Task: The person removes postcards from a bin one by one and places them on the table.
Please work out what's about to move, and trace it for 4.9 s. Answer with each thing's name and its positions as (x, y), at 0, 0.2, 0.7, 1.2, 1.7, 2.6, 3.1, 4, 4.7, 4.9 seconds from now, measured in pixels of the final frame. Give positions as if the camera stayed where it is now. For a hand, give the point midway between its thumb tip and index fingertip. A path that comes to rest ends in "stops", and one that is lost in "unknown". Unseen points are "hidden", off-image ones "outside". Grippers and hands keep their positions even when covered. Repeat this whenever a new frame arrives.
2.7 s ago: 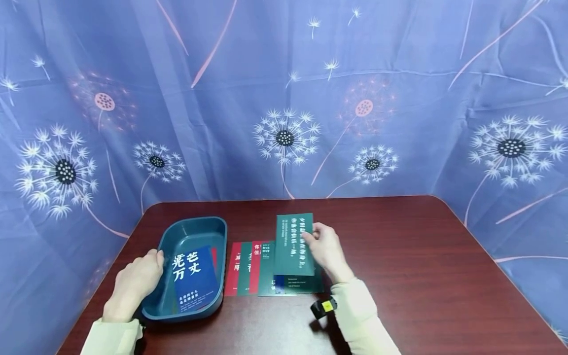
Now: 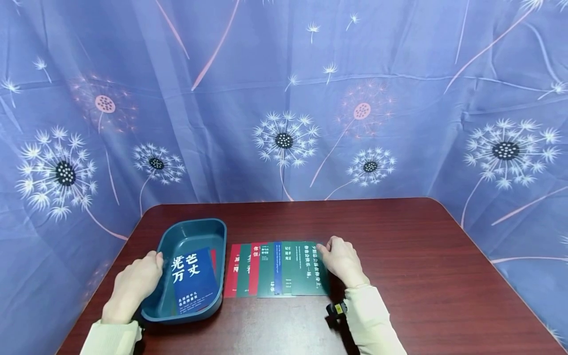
blue postcard with large characters 光芒万丈: (192, 281) (192, 281) (192, 281) (192, 281) (192, 281) (181, 281) (182, 281) (186, 279) (194, 260) (210, 252)
right hand: (325, 250) (317, 243) (266, 248) (194, 267) (187, 267) (187, 276) (190, 272) (192, 265) (202, 238) (217, 231)

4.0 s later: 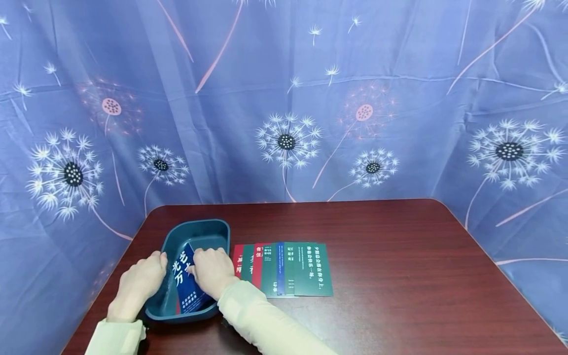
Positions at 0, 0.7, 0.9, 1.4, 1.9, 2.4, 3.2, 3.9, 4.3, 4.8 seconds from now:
blue postcard with large characters 光芒万丈: (190, 278) (198, 260) (214, 251) (279, 252) (319, 257) (322, 265) (320, 267) stops
right hand: (196, 265) (205, 238) (221, 231) (284, 232) (327, 241) (333, 250) (334, 255) (337, 253) (340, 246) (313, 236)

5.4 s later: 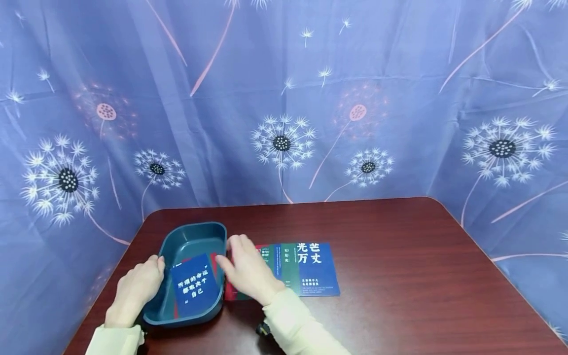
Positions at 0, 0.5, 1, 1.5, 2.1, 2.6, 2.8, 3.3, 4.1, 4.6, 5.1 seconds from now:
blue postcard with three-line quote 所谓的命运都取决于自己: (194, 285) (194, 285) (186, 285) (186, 283) (186, 281) (187, 275) (185, 272) (187, 250) (266, 239) (322, 243) (330, 259)
right hand: (225, 255) (190, 267) (190, 274) (194, 274) (194, 270) (196, 269) (195, 266) (197, 249) (275, 226) (332, 233) (340, 250)

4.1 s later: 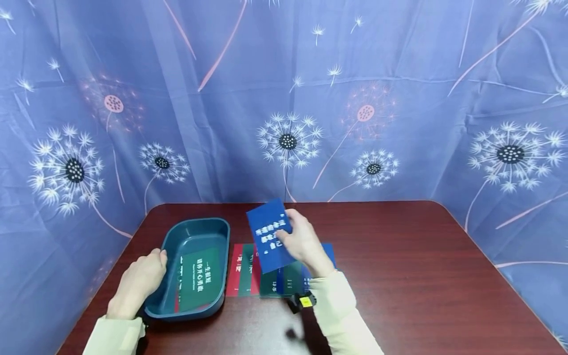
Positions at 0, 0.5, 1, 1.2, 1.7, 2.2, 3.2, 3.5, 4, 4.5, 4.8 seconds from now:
blue postcard with three-line quote 所谓的命运都取决于自己: (272, 236) (328, 242) (335, 258) (333, 262) (330, 266) stops
right hand: (280, 224) (336, 233) (343, 251) (343, 256) (343, 258) (344, 257) (330, 237) (292, 239) (225, 254) (192, 258) (190, 263)

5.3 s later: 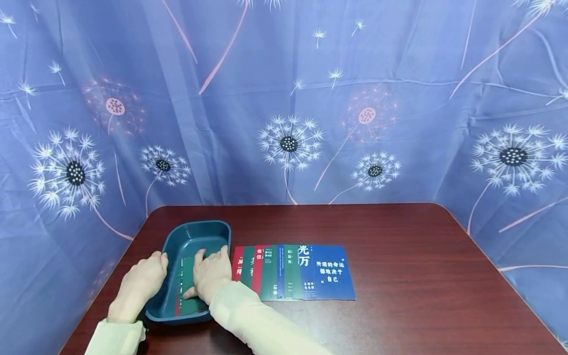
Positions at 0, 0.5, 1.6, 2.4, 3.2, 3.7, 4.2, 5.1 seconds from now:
green postcard with text 一生很短 请你开心勇敢: (190, 281) (190, 281) (185, 254) (251, 247) (344, 262) (343, 266) (341, 270) (342, 272)
right hand: (194, 274) (196, 269) (197, 260) (262, 235) (350, 249) (350, 257) stops

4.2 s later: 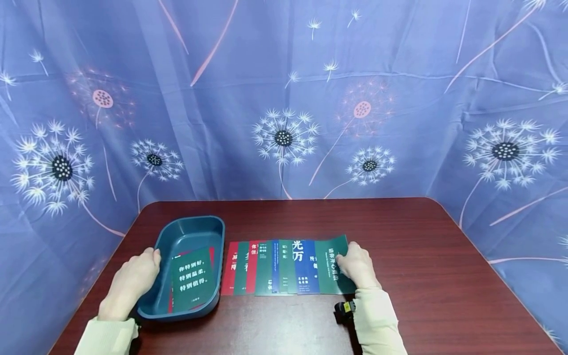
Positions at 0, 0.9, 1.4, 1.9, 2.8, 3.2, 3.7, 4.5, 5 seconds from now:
green postcard with three-line text 你特别好 特别温柔 特别值得: (193, 278) (193, 278) (193, 278) (193, 278) (193, 278) (193, 278) (180, 281) stops
right hand: (348, 252) (348, 250) (341, 238) (304, 235) (195, 252) (190, 257) (180, 277) (186, 260) (190, 263)

